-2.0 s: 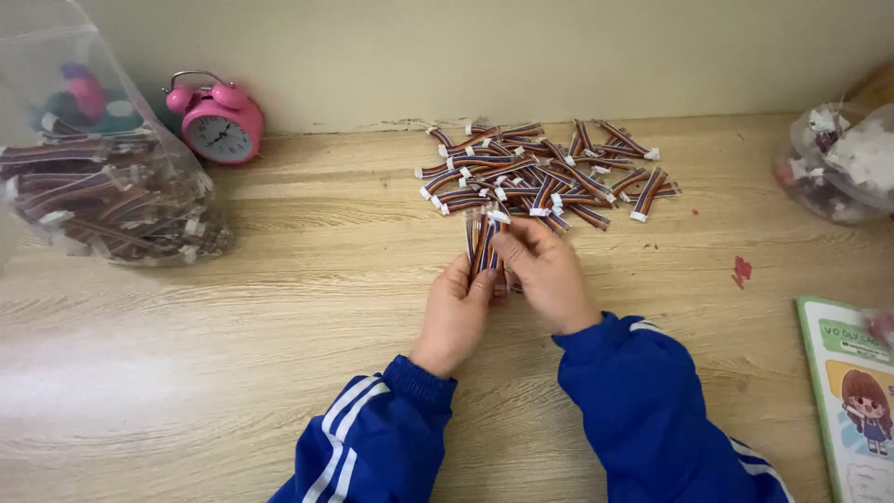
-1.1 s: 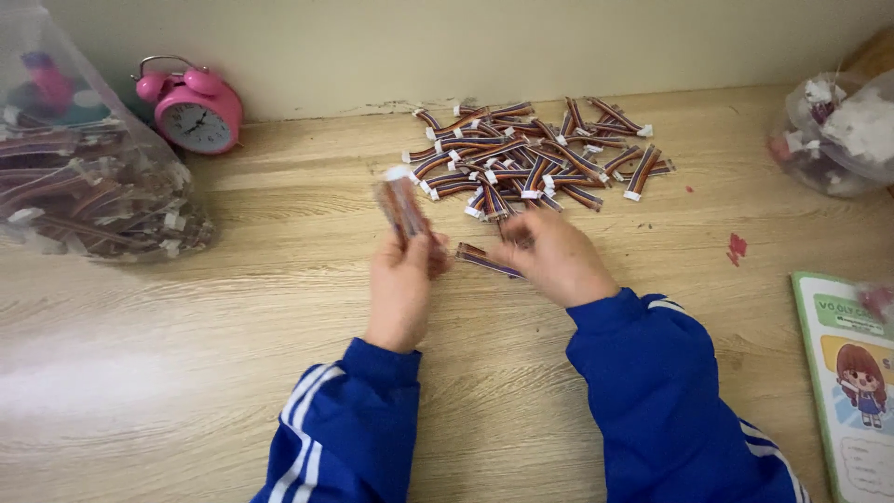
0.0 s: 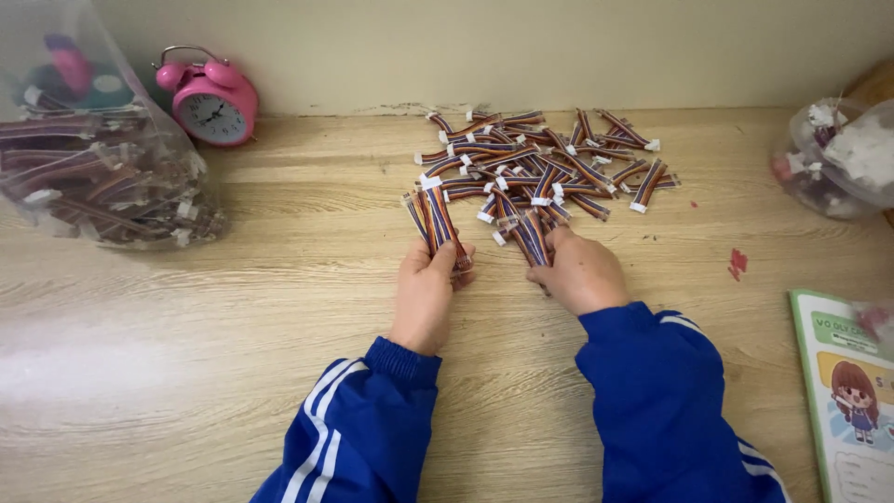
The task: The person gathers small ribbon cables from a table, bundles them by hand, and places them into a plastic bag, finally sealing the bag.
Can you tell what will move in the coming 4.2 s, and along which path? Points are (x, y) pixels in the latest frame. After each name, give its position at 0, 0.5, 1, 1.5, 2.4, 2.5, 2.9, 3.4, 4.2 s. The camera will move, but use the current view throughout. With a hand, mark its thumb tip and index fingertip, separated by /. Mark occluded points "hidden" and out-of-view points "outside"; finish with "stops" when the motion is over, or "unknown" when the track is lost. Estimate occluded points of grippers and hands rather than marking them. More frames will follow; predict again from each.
bundle of ribbon cables: (437, 226) (465, 231) (509, 234) (468, 234) (429, 237) (427, 234) (434, 238) (453, 234) (443, 237)
left hand: (451, 244)/(455, 236) (474, 256)/(481, 249) (517, 268)/(530, 265) (486, 251)/(501, 259) (446, 236)/(458, 233) (447, 235)/(458, 234) (453, 235)/(463, 233) (473, 233)/(479, 233) (463, 243)/(476, 251)
right hand: (530, 275)/(548, 251) (520, 261)/(520, 251) (514, 242)/(512, 261) (532, 235)/(518, 210) (525, 216)/(533, 213) (508, 204)/(517, 202) (507, 220)/(510, 203) (481, 269)/(468, 227) (506, 230)/(493, 222)

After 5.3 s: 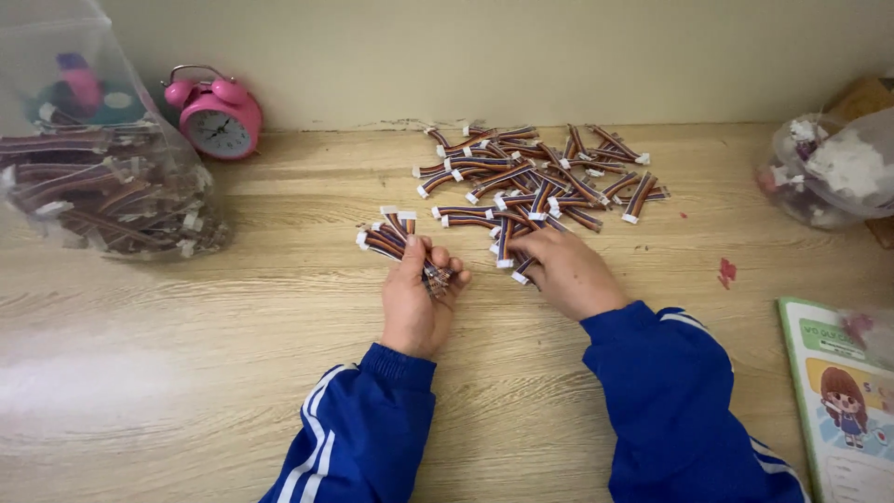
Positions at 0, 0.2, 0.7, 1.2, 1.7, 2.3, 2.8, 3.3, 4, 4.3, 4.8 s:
bundle of ribbon cables: (401, 249) (402, 250) (403, 250) (393, 247) (363, 244) (367, 241) (367, 241) (369, 241) (367, 240) (367, 238) (360, 243)
left hand: (411, 237)/(431, 242) (410, 236)/(430, 243) (411, 237)/(428, 243) (400, 233)/(418, 240) (369, 230)/(387, 236) (375, 227)/(392, 233) (375, 226)/(392, 232) (375, 227)/(393, 233) (375, 227)/(392, 232) (374, 225)/(392, 230) (366, 227)/(383, 230)
right hand: (527, 268)/(506, 241) (539, 273)/(519, 249) (528, 252)/(516, 235) (522, 214)/(518, 211) (558, 223)/(570, 221) (542, 239)/(550, 226) (525, 241)/(544, 239) (498, 280)/(513, 262) (464, 256)/(492, 244) (459, 283)/(504, 284) (473, 227)/(475, 211)

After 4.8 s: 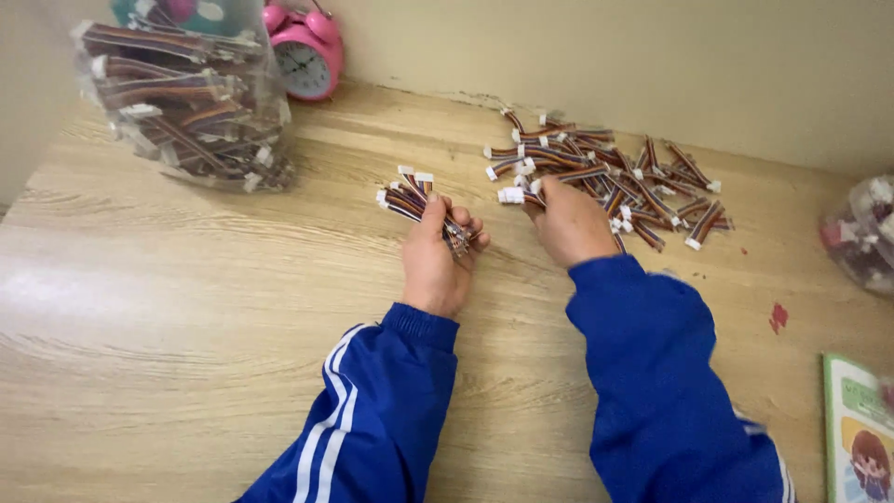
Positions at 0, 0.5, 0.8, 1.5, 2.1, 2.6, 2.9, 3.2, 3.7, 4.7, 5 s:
bundle of ribbon cables: (425, 211) (454, 200) (513, 211) (572, 186) hidden outside outside outside (87, 3) hidden hidden
bundle of ribbon cables: hidden hidden hidden hidden hidden hidden hidden hidden hidden (630, 258) (594, 258)
clear plastic bag of cables: (182, 84) (182, 84) (182, 84) (182, 84) (182, 84) (173, 83) (156, 84) (165, 69) (167, 74) (299, 111) (299, 111)
left hand: (434, 197)/(450, 203) (470, 190)/(483, 195) (521, 220)/(523, 218) (530, 270)/(495, 157) outside outside outside outside outside (572, 239)/(576, 219) (592, 249)/(595, 258)
right hand: (539, 218)/(543, 203) (515, 197)/(521, 184) (528, 195)/(522, 219) (519, 165)/(505, 141) unknown

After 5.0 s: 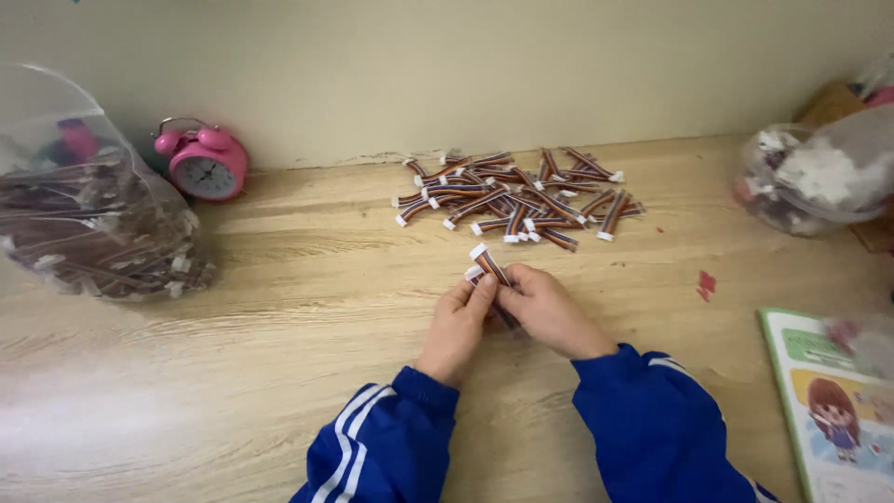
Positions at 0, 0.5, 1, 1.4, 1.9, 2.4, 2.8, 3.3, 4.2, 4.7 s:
bundle of ribbon cables: (494, 284) (465, 290) (459, 277) (442, 291) (437, 289) (428, 290) (427, 288) stops
left hand: (489, 276)/(499, 282) (450, 265)/(464, 258) (467, 277)/(473, 262) (428, 269)/(441, 268) (422, 267)/(435, 265) (413, 271)/(427, 267) (419, 268)/(434, 266) (413, 266)/(429, 262) stops
right hand: (495, 295)/(485, 292) (475, 287)/(479, 307) (471, 300)/(473, 314) (568, 240)/(552, 203) (513, 265)/(508, 253) (502, 254)/(491, 248) (501, 244)/(494, 236) (511, 223)/(499, 214) (519, 211)/(509, 186) (498, 229)/(488, 211)

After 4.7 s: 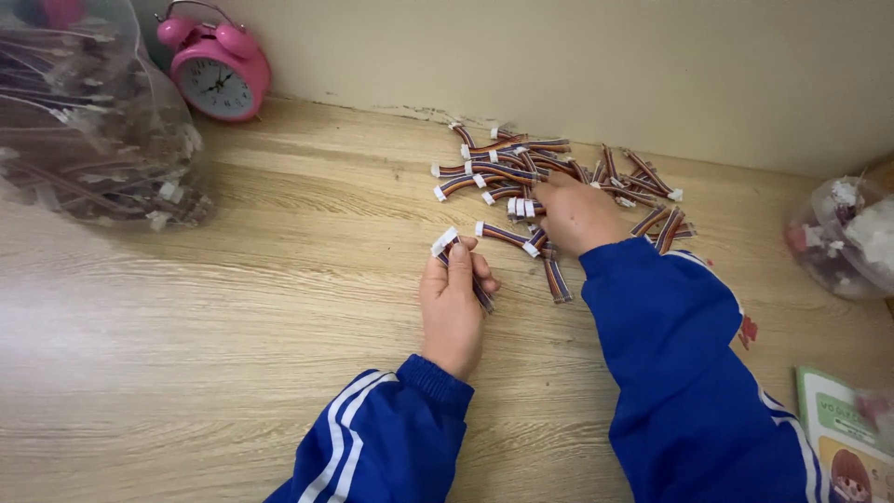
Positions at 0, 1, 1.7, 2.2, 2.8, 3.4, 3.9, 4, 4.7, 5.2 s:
bundle of ribbon cables: (464, 270) (464, 269) (464, 267) (461, 267) (459, 264) (457, 261) (471, 265) (486, 271) (541, 264) (564, 328)
left hand: (456, 246)/(475, 246) (456, 246)/(475, 246) (458, 244)/(475, 244) (454, 243)/(472, 243) (452, 241)/(469, 240) (452, 240)/(468, 239) (470, 244)/(486, 244) (486, 250)/(503, 252) (560, 295)/(547, 243) (579, 323)/(583, 314)
right hand: (546, 221)/(538, 199) (598, 169)/(608, 163) (590, 241)/(597, 218) (547, 265)/(526, 230) (557, 230)/(567, 210) (543, 236)/(573, 230) (533, 254)/(547, 257) (524, 252)/(524, 253) (521, 272)/(525, 256) (539, 255)/(528, 248)

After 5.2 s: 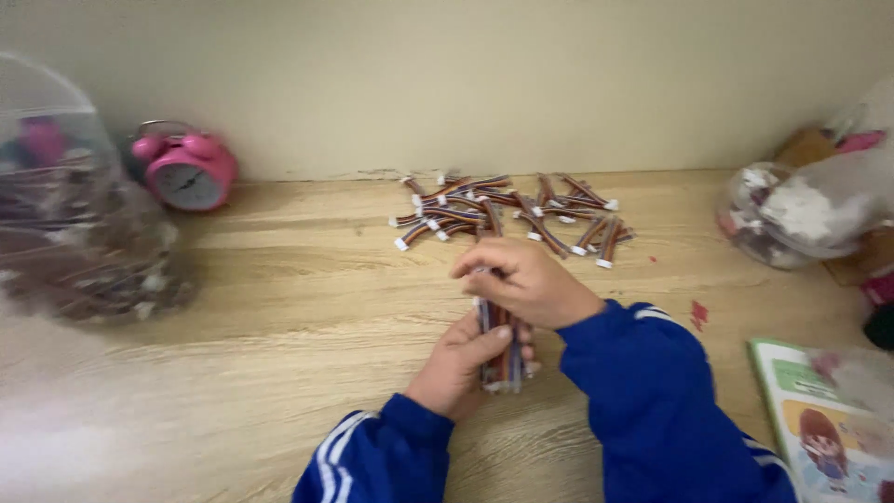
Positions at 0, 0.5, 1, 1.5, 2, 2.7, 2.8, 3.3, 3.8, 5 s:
bundle of ribbon cables: (499, 340) (497, 373) (460, 332) (460, 329) (462, 329) (464, 329) (465, 329) (465, 331) (444, 308) (447, 316)
left hand: (512, 333)/(518, 325) (513, 365)/(516, 344) (481, 313)/(483, 297) (482, 309)/(486, 294) (485, 312)/(489, 295) (489, 312)/(490, 296) (489, 311)/(491, 296) (488, 315)/(489, 296) (458, 285)/(452, 265) (461, 298)/(458, 290)
right hand: (461, 280)/(456, 276) (443, 313)/(449, 311) (614, 247)/(595, 233) (609, 265)/(604, 255) (594, 290)/(600, 285) (587, 234)/(585, 223) (591, 233)/(592, 224) (510, 226)/(542, 216) (454, 272)/(468, 284) (572, 218)/(579, 222)

